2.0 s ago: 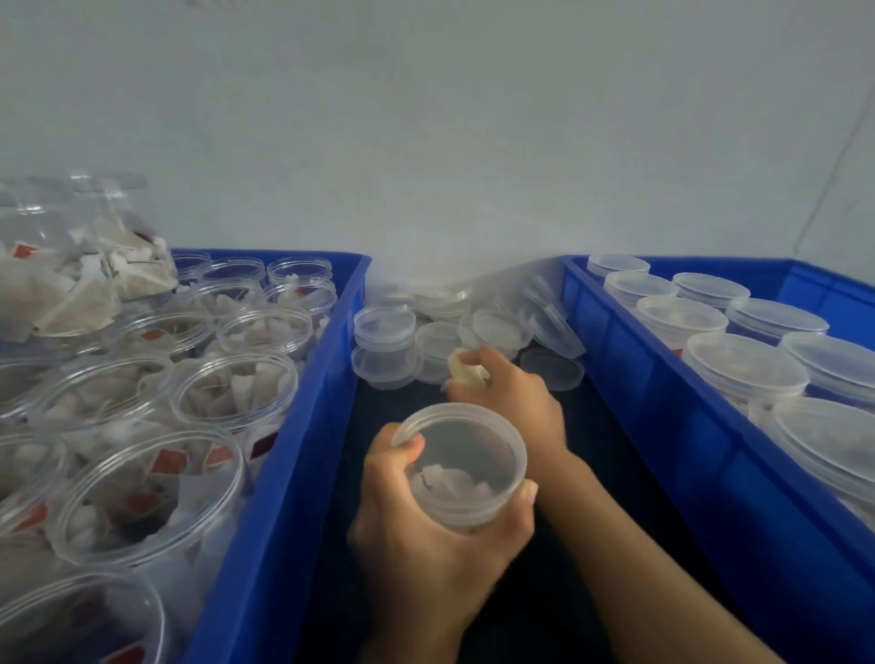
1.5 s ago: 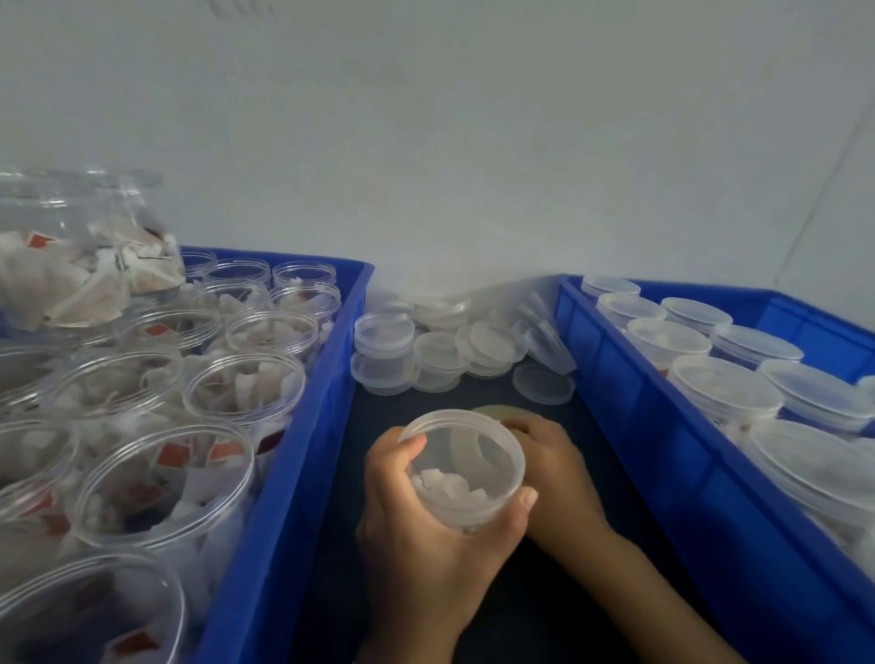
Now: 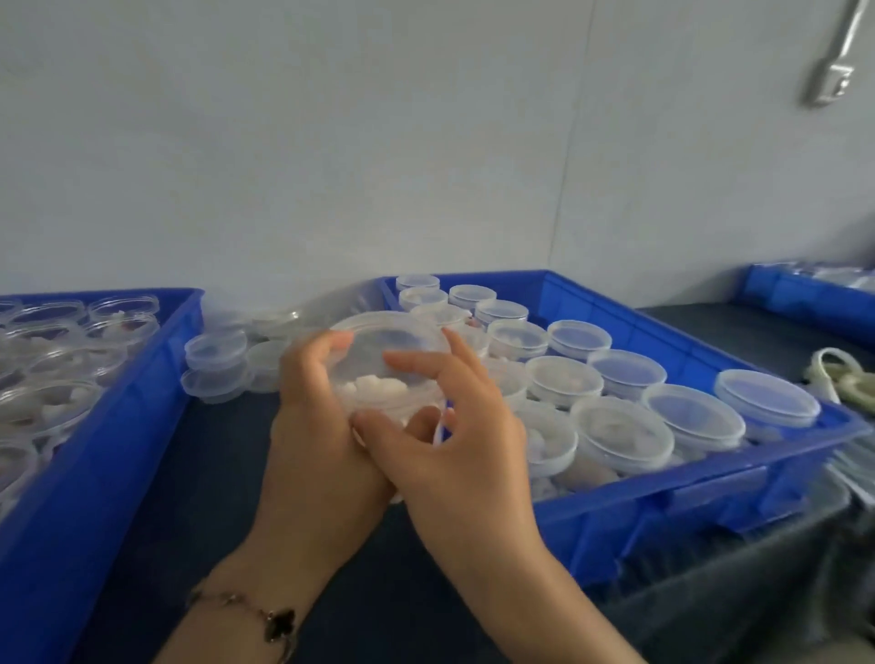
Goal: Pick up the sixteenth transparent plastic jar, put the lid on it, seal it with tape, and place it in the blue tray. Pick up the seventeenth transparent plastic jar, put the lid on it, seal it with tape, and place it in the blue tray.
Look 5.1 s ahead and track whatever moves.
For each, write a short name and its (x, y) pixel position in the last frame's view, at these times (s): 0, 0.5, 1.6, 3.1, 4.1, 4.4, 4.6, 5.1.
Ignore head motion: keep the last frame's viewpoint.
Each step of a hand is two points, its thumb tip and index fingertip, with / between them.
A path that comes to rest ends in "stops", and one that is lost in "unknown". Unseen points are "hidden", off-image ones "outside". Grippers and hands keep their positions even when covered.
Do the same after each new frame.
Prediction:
clear lidded jar of tea bags: (387, 390) (697, 277) (713, 419) hidden hidden hidden hidden hidden
clear plastic jar of tea bags: hidden hidden hidden outside (210, 326) hidden hidden hidden
left hand: (408, 397)/(354, 316) (652, 329)/(659, 227) (624, 385)/(612, 346) outside (265, 363)/(158, 334) unknown
right hand: (348, 425)/(364, 374) (670, 264)/(696, 232) (690, 374)/(715, 372) outside (190, 419)/(221, 388) unknown

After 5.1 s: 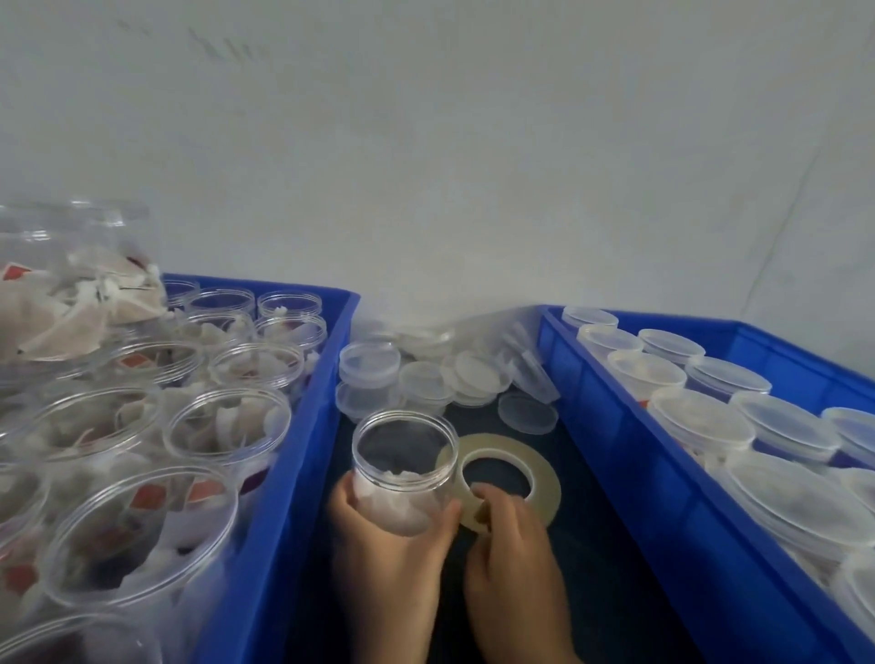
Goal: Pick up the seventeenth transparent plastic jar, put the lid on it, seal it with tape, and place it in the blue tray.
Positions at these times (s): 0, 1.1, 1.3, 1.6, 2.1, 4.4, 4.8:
clear plastic jar of tea bags: hidden (409, 478) (410, 478) (408, 483) (402, 491) (432, 491) (424, 502)
translucent round plastic lid: hidden hidden (412, 344) (405, 432) (388, 441) (435, 447) (416, 440)

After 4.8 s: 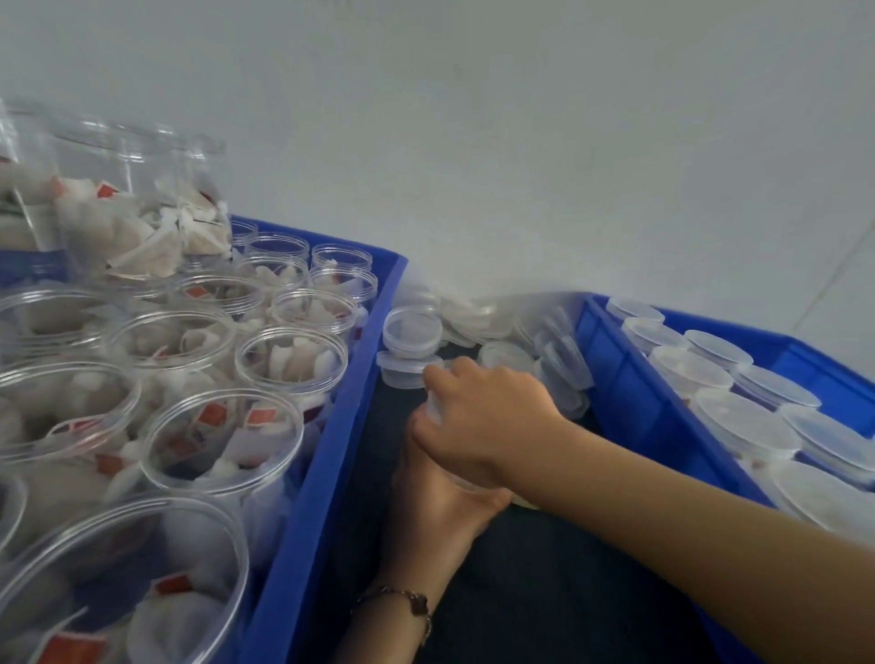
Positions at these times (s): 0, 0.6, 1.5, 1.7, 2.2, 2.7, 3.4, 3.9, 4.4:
clear plastic jar of tea bags: (465, 459) (472, 444) (454, 436) stops
translucent round plastic lid: (465, 400) (470, 404) (446, 389) stops
yellowish roll of clear tape: (533, 458) (533, 458) (580, 460) (564, 468) (548, 471) (560, 463) (537, 451) (567, 457) (608, 443)
left hand: (503, 491)/(448, 419) (485, 473)/(422, 402) (494, 469)/(501, 447) (509, 502)/(508, 466) (501, 484)/(505, 467) (509, 473)/(519, 474) (510, 461)/(508, 473) (502, 433)/(502, 411) (499, 442)/(485, 425)
right hand: (409, 401)/(430, 379) (507, 355)/(501, 335) (551, 464)/(554, 437) (554, 461)/(544, 458) (554, 460)/(542, 474) (582, 448)/(560, 467) (542, 450)/(505, 428) (551, 472)/(541, 482) (566, 461)/(566, 459)

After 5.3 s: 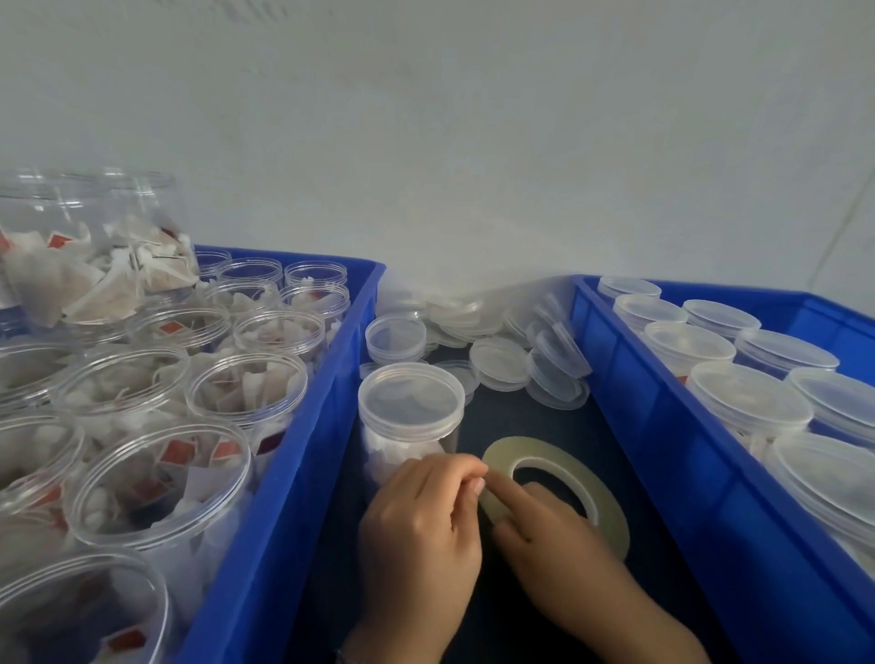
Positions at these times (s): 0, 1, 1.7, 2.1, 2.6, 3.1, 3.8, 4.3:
yellowish roll of clear tape: (555, 498) (555, 524) (556, 522) (562, 515) (563, 514) (554, 519) (550, 486) (565, 447)
left hand: (470, 473)/(480, 467) (514, 520)/(511, 505) (509, 511)/(514, 521) (516, 502)/(508, 521) (507, 499)/(521, 499) (488, 468)/(487, 465) (506, 485)/(496, 457) (505, 475)/(507, 460)
right hand: (479, 510)/(448, 461) (500, 511)/(488, 504) (501, 481)/(496, 492) (526, 464)/(523, 478) (500, 482)/(495, 482) (507, 608)/(520, 544) (526, 558)/(523, 508) (517, 508)/(523, 454)

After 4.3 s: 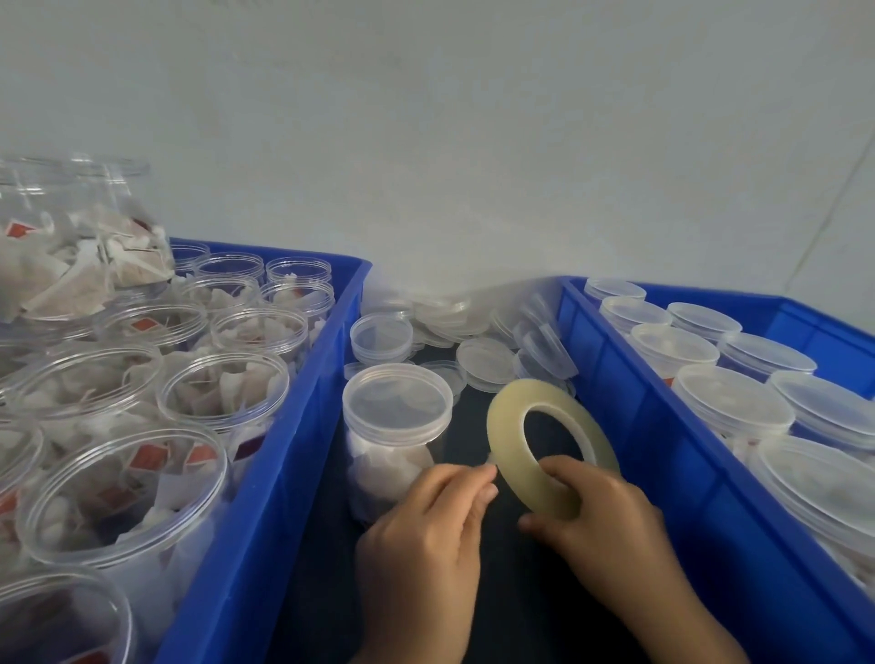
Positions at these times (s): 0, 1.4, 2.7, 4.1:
clear plastic jar of tea bags: (395, 456) (395, 456) (418, 482) (468, 516)
translucent round plastic lid: (398, 401) (398, 401) (420, 402) (468, 423)
yellowish roll of clear tape: (552, 449) (536, 411) (544, 418) (541, 440)
left hand: (493, 479)/(495, 463) (372, 435)/(359, 452) (486, 486)/(376, 406) (423, 482)/(428, 455)
right hand: (503, 511)/(510, 456) (490, 515)/(498, 440) (549, 459)/(534, 404) (524, 421)/(518, 410)

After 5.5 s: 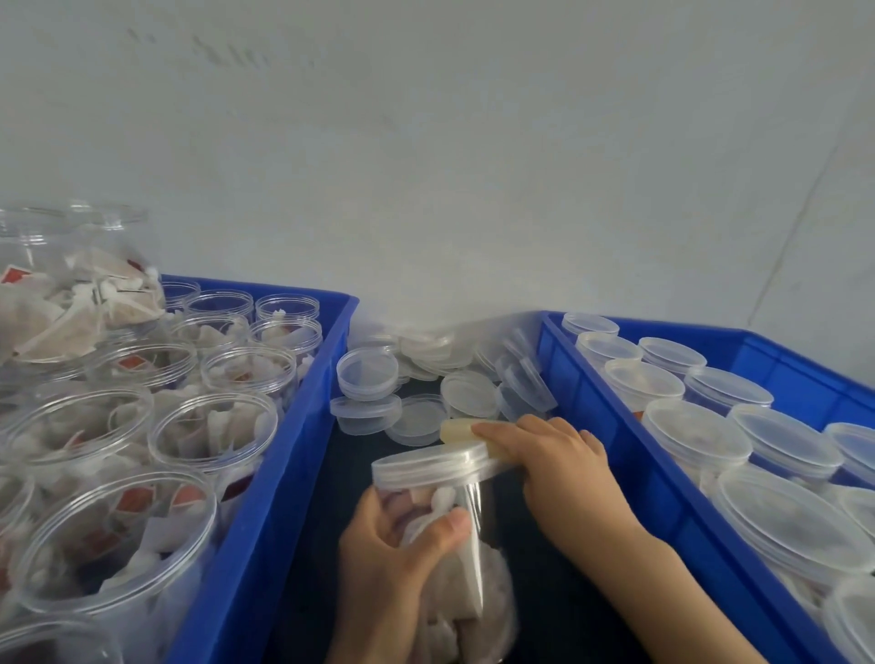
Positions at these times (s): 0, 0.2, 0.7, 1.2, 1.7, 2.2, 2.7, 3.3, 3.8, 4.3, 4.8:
clear plastic jar of tea bags: (448, 561) (449, 558) (401, 534) (427, 541) (459, 557) (430, 540) (399, 542) (415, 551) (455, 580) (420, 543) (421, 532)
translucent round plastic lid: (431, 465) (428, 462) (384, 451) (407, 447) (443, 451) (426, 459) (379, 457) (411, 460) (440, 465) (408, 451) (422, 476)
yellowish roll of clear tape: (481, 438) (479, 429) (530, 401) (507, 400) (466, 429) (474, 443) (470, 475) (506, 443) (519, 505) (482, 486) (492, 465)
left hand: (480, 546)/(441, 465) (497, 547)/(452, 473) (446, 486)/(376, 456) (479, 508)/(426, 455) (463, 484)/(449, 455) (460, 470)/(410, 428) (406, 477)/(379, 449) (439, 490)/(420, 454) (401, 473)/(490, 469) (339, 438)/(380, 445) (501, 535)/(391, 433)
right hand: (539, 458)/(470, 402) (530, 455)/(483, 411) (557, 424)/(523, 388) (540, 421)/(509, 391) (470, 459)/(478, 433) (486, 464)/(474, 409) (465, 485)/(454, 434) (481, 458)/(484, 416) (495, 460)/(452, 450) (427, 479)/(437, 389) (481, 514)/(463, 431)

